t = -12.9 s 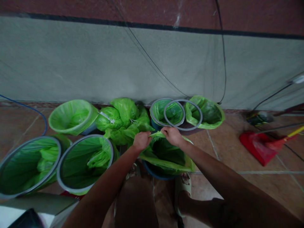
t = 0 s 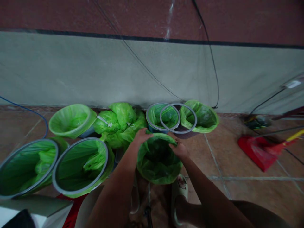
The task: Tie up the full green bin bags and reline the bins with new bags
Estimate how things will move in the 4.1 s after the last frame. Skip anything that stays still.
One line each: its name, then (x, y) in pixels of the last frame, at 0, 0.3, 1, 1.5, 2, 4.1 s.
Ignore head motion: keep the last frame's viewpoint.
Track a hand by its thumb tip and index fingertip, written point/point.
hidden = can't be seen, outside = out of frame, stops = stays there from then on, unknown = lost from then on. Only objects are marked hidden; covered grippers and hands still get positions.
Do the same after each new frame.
green plastic bin bag: (159, 158) (158, 159) (161, 161) (169, 159) (170, 160) (159, 154)
dark blue bin: (159, 163) (159, 163) (159, 163) (169, 163) (171, 164) (159, 162)
grey plastic bin ring: (178, 118) (178, 118) (178, 118) (178, 118) (178, 118) (160, 154)
left hand: (151, 135)/(147, 130) (141, 134)/(142, 138) (145, 142)/(144, 140) (147, 139)/(148, 143) (153, 146)/(152, 145) (140, 147)/(140, 148)
right hand: (171, 144)/(176, 139) (161, 136)/(159, 133) (161, 136)/(160, 134) (183, 147)/(187, 145) (176, 138)/(174, 135) unknown

